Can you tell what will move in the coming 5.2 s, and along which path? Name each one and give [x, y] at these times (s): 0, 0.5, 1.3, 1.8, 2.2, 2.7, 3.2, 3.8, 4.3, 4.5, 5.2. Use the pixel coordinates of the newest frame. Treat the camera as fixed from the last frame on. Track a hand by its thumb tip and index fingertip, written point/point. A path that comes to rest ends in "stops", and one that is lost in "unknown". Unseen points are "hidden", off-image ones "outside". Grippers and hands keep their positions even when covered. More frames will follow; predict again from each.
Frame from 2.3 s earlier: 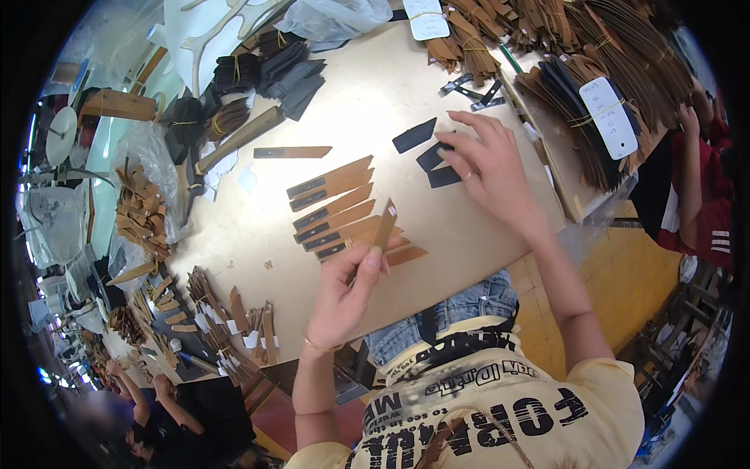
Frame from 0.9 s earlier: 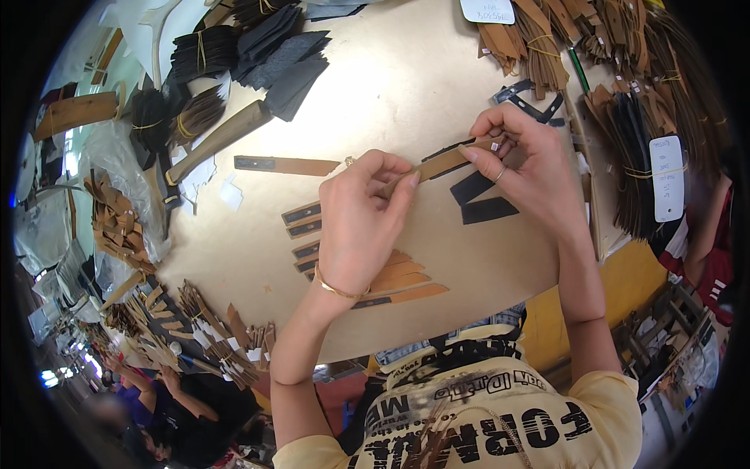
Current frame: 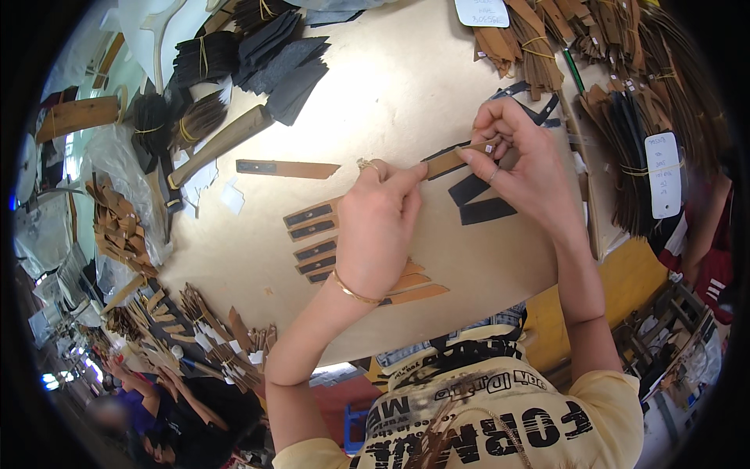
brown leather strap: [446, 162] [450, 160] [447, 159] [451, 155] [463, 159] [464, 151] [462, 150] [457, 150] [463, 141] [461, 144] [435, 164]
black angled fabric piece: [444, 152] [448, 150] [446, 150] [460, 145] [449, 159] [446, 160] [443, 160] [439, 158] [445, 153] [447, 152] hidden
small white paper piece: [232, 198] [232, 198] [232, 198] [232, 198] [232, 198] [236, 203] [239, 207] [297, 188] [423, 164] [423, 166] [431, 168]
left hand: [412, 184]/[420, 165] [411, 199]/[417, 166] [412, 190]/[418, 164] [411, 186]/[417, 154] [417, 191]/[427, 168] [335, 182]/[325, 163] [243, 209]/[237, 198] [304, 206]/[303, 201] [422, 188]/[420, 171] [425, 188]/[426, 171] [415, 210]/[414, 196]
right hand: [466, 153]/[476, 126] [480, 152]/[488, 115] [489, 162]/[483, 145] [438, 195]/[430, 153] [457, 158]/[454, 147] [463, 150]/[460, 129] [463, 148]/[462, 117] [457, 149]/[459, 112] [455, 144]/[459, 106] [452, 150]/[457, 105] [462, 192]/[442, 155]

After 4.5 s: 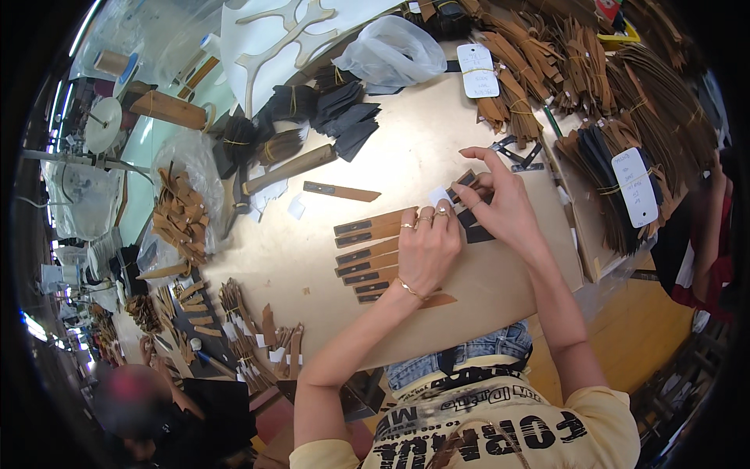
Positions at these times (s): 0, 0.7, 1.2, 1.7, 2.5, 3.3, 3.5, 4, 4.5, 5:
brown leather strap: [469, 185] [448, 198] [436, 202] [468, 183] [320, 317] [298, 352] [297, 351] hidden hidden hidden
small white paper piece: [439, 197] [443, 196] [443, 197] [447, 183] hidden [310, 355] [308, 355] hidden hidden hidden
left hand: [442, 220]/[444, 206] [433, 234]/[432, 221] [435, 280]/[436, 263] [452, 206]/[447, 186] [340, 311]/[335, 304] [313, 357]/[300, 355] [311, 357]/[300, 357] [256, 395]/[247, 398] [314, 221]/[304, 212] [307, 221]/[295, 204]
right hand: [461, 188]/[465, 156] [469, 221]/[454, 192] [471, 200]/[459, 195] [472, 187]/[468, 166] [442, 244]/[434, 211] [285, 323]/[279, 317] [276, 318]/[271, 315] [314, 348]/[308, 339] [459, 239]/[461, 231] [393, 219]/[384, 205]

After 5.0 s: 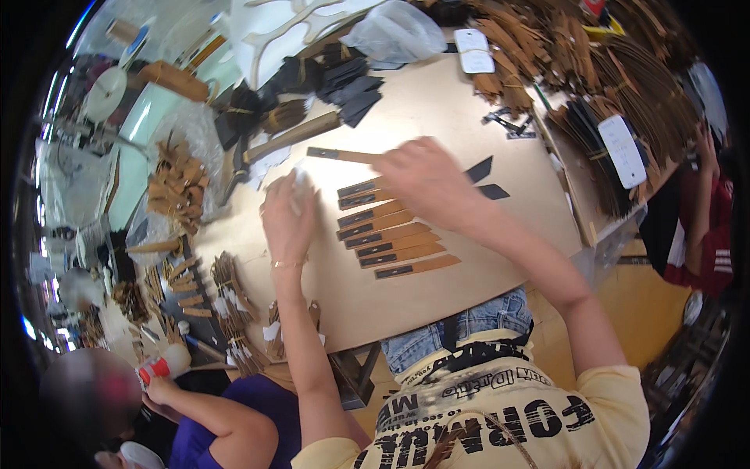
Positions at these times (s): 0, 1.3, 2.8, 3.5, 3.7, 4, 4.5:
brown leather strap: [349, 156] [482, 276] [483, 214] stops
black angled fabric piece: [492, 192] [490, 209] [485, 204] stops
left hand: [307, 189]/[296, 173] [452, 280]/[461, 265] [457, 223]/[453, 219] [457, 222]/[453, 219] [457, 223]/[454, 220] [457, 221]/[454, 217] [457, 230]/[467, 214]
right hand: [395, 183]/[386, 168] [491, 237]/[493, 204] [496, 210]/[503, 197] stops

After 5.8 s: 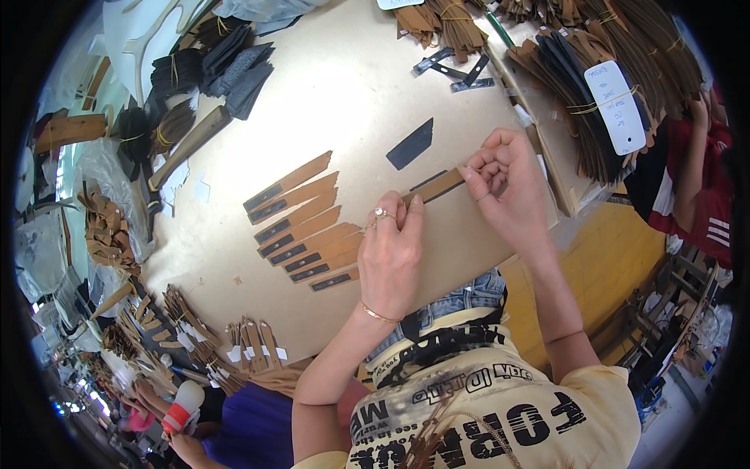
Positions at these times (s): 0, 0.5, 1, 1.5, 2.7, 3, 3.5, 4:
small white paper piece: [202, 190] [202, 190] [202, 190] [202, 190] [194, 196] [193, 197] [393, 195] [415, 194]
left hand: [406, 221]/[416, 199] [396, 216]/[408, 194] [410, 216]/[415, 193] [412, 229]/[418, 201] [267, 186]/[250, 175] [212, 196]/[210, 191] [378, 216]/[379, 204] [412, 218]/[414, 202]
right hand: [468, 171]/[480, 148] [457, 214]/[447, 189] [426, 203]/[426, 184] [441, 184]/[445, 178] [453, 170]/[460, 167] [453, 171]/[458, 168] [444, 173]/[452, 169] [441, 176]/[448, 171]

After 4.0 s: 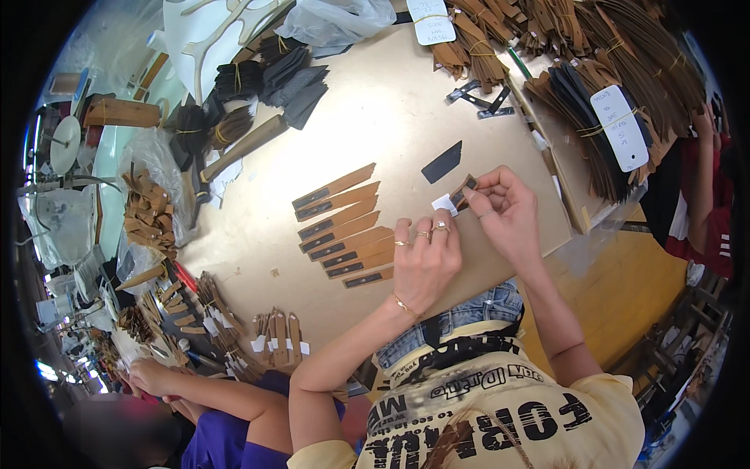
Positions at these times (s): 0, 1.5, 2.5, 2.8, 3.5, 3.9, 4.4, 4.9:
brown leather strap: [463, 193] [345, 301] hidden hidden hidden hidden hidden hidden
small white paper piece: [444, 205] [293, 355] hidden hidden hidden hidden hidden hidden
stack of black fabric pieces: [305, 103] [305, 103] [305, 103] [305, 103] [304, 100] [310, 103] [309, 111] [438, 244]
left hand: [441, 229]/[443, 215] [353, 311]/[346, 303] [254, 169]/[236, 163] [262, 173]/[246, 166] [264, 220]/[245, 210] [274, 256]/[254, 242] [305, 257]/[285, 236] [421, 241]/[464, 251]
right hand: [467, 192]/[473, 188] [443, 235]/[437, 212] [464, 205]/[464, 188] [474, 203]/[473, 192] [321, 108]/[309, 86] [324, 112]/[310, 96] [322, 114]/[313, 104] [442, 254]/[423, 210]

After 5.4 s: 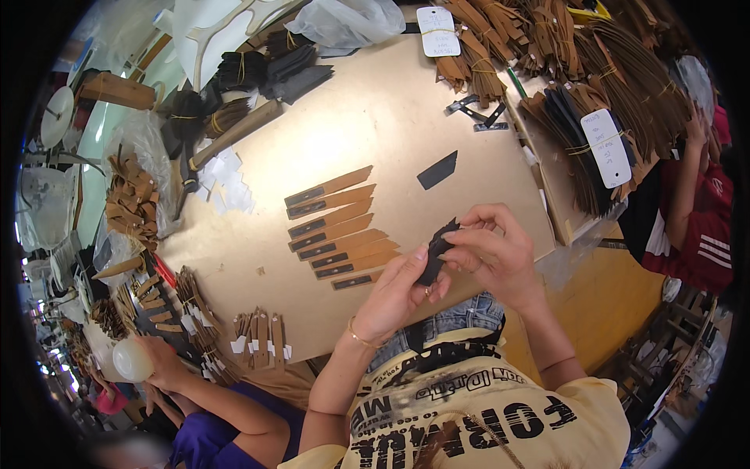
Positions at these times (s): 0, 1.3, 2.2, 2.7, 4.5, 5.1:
stack of black fabric pieces: [437, 251] [430, 257] [417, 240] [424, 248] [437, 250] [433, 251]
black angled fabric piece: hidden hidden hidden [431, 255] [463, 215] [463, 215]
left hand: [419, 244]/[451, 262] [406, 253]/[440, 265] [405, 242]/[429, 228] [410, 254]/[434, 244] [426, 254]/[446, 248] [420, 251]/[442, 245]
right hand: [448, 258]/[449, 235] [455, 276]/[447, 267] [452, 235]/[455, 209] [435, 262]/[443, 243] [453, 266]/[462, 250] [482, 235]/[494, 216]

